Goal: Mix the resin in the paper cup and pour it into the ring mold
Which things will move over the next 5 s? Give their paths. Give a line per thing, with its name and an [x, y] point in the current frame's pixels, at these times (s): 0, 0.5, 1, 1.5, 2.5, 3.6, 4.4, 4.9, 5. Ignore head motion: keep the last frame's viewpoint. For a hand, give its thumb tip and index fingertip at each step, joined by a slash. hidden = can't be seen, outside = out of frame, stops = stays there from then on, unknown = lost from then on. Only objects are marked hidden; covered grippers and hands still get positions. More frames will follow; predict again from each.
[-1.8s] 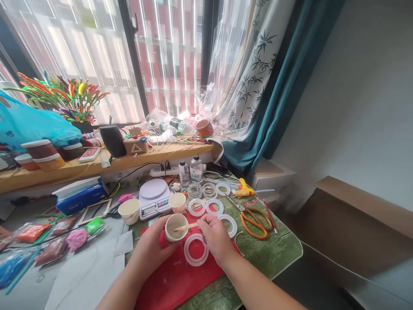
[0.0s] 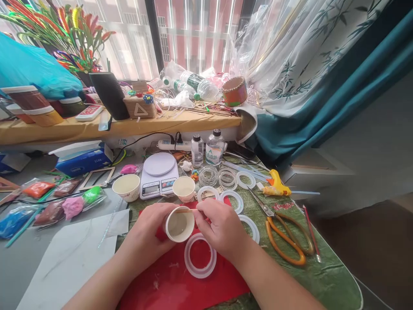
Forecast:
wooden stir stick: [187, 211] [183, 220] [187, 222] [191, 215] [191, 212] [194, 211] [191, 221] [196, 212] [197, 212]
right hand: [196, 212]/[203, 225] [195, 213]/[198, 224] [196, 217]/[201, 228] [200, 217]/[205, 229] [203, 211]/[207, 224] [208, 203]/[211, 215] [200, 218]/[206, 229] [211, 203]/[214, 215] [213, 204]/[215, 216]

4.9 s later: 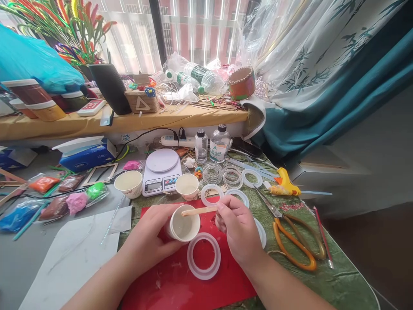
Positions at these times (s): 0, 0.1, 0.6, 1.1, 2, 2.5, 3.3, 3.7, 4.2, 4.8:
wooden stir stick: [200, 211] [201, 211] [191, 227] [202, 207] [201, 213] [194, 214] [198, 213] [189, 224] [201, 209] [195, 214]
right hand: [216, 202]/[219, 215] [218, 203]/[220, 217] [200, 217]/[205, 228] [220, 200]/[221, 212] [216, 211]/[218, 225] [211, 207]/[211, 220] [215, 209]/[215, 222] [201, 213]/[206, 226] [219, 201]/[221, 215] [207, 216]/[213, 229]

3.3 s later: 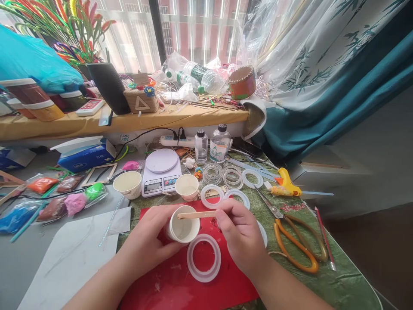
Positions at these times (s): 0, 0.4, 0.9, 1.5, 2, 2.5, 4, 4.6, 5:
wooden stir stick: [197, 215] [188, 226] [201, 211] [194, 215] [196, 215] [193, 216] [191, 219] [193, 225] [194, 216]
right hand: [215, 211]/[215, 224] [200, 215]/[205, 228] [219, 203]/[221, 216] [207, 218]/[213, 232] [211, 210]/[213, 222] [207, 219]/[213, 234] [202, 224]/[206, 237] [202, 223]/[211, 236] [204, 221]/[212, 234]

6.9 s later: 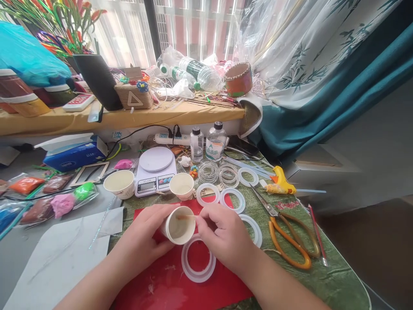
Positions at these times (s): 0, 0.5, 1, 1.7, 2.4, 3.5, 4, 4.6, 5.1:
wooden stir stick: [187, 217] [184, 222] [187, 223] [185, 220] [187, 226] [189, 224] [188, 223] [187, 219] [188, 217]

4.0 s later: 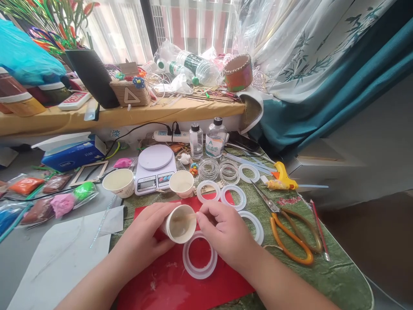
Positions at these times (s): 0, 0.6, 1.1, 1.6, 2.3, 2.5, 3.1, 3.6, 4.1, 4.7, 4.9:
wooden stir stick: [188, 220] [187, 216] [188, 215] [189, 217] [191, 212] [185, 228] [187, 223] [186, 228] [191, 217] [195, 212] [195, 211]
right hand: [199, 217]/[206, 229] [199, 220]/[209, 231] [198, 221]/[207, 232] [199, 218]/[205, 229] [202, 217]/[210, 230] [199, 221]/[207, 233] [197, 222]/[205, 233] [197, 225]/[207, 236] [207, 216]/[215, 231] [208, 212]/[213, 224] [206, 213]/[213, 226]

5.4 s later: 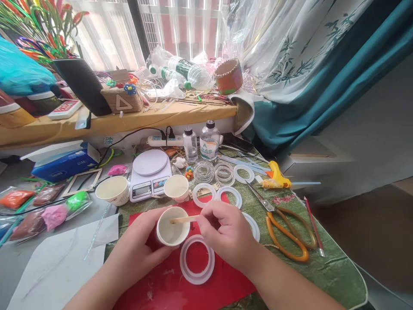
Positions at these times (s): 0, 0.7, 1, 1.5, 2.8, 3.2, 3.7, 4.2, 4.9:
white paper cup of resin: [173, 227] [172, 225] [172, 226] [172, 226] [172, 233] [171, 226] [171, 226] [166, 225] [157, 225]
wooden stir stick: [185, 220] [188, 212] [188, 214] [186, 213] [174, 226] [178, 220] [183, 220] [178, 212] [174, 220]
left hand: [174, 238]/[175, 211] [175, 237]/[175, 211] [175, 238]/[175, 211] [174, 237]/[175, 211] [174, 239]/[175, 215] [174, 236]/[174, 213] [173, 237]/[171, 211] [164, 237]/[167, 210] [157, 236]/[161, 208]
right hand: [200, 216]/[206, 229] [201, 210]/[206, 221] [200, 211]/[205, 222] [199, 209]/[204, 220] [187, 218]/[192, 227] [195, 210]/[200, 219] [198, 208]/[201, 217] [194, 204]/[195, 214] [188, 218]/[195, 228]

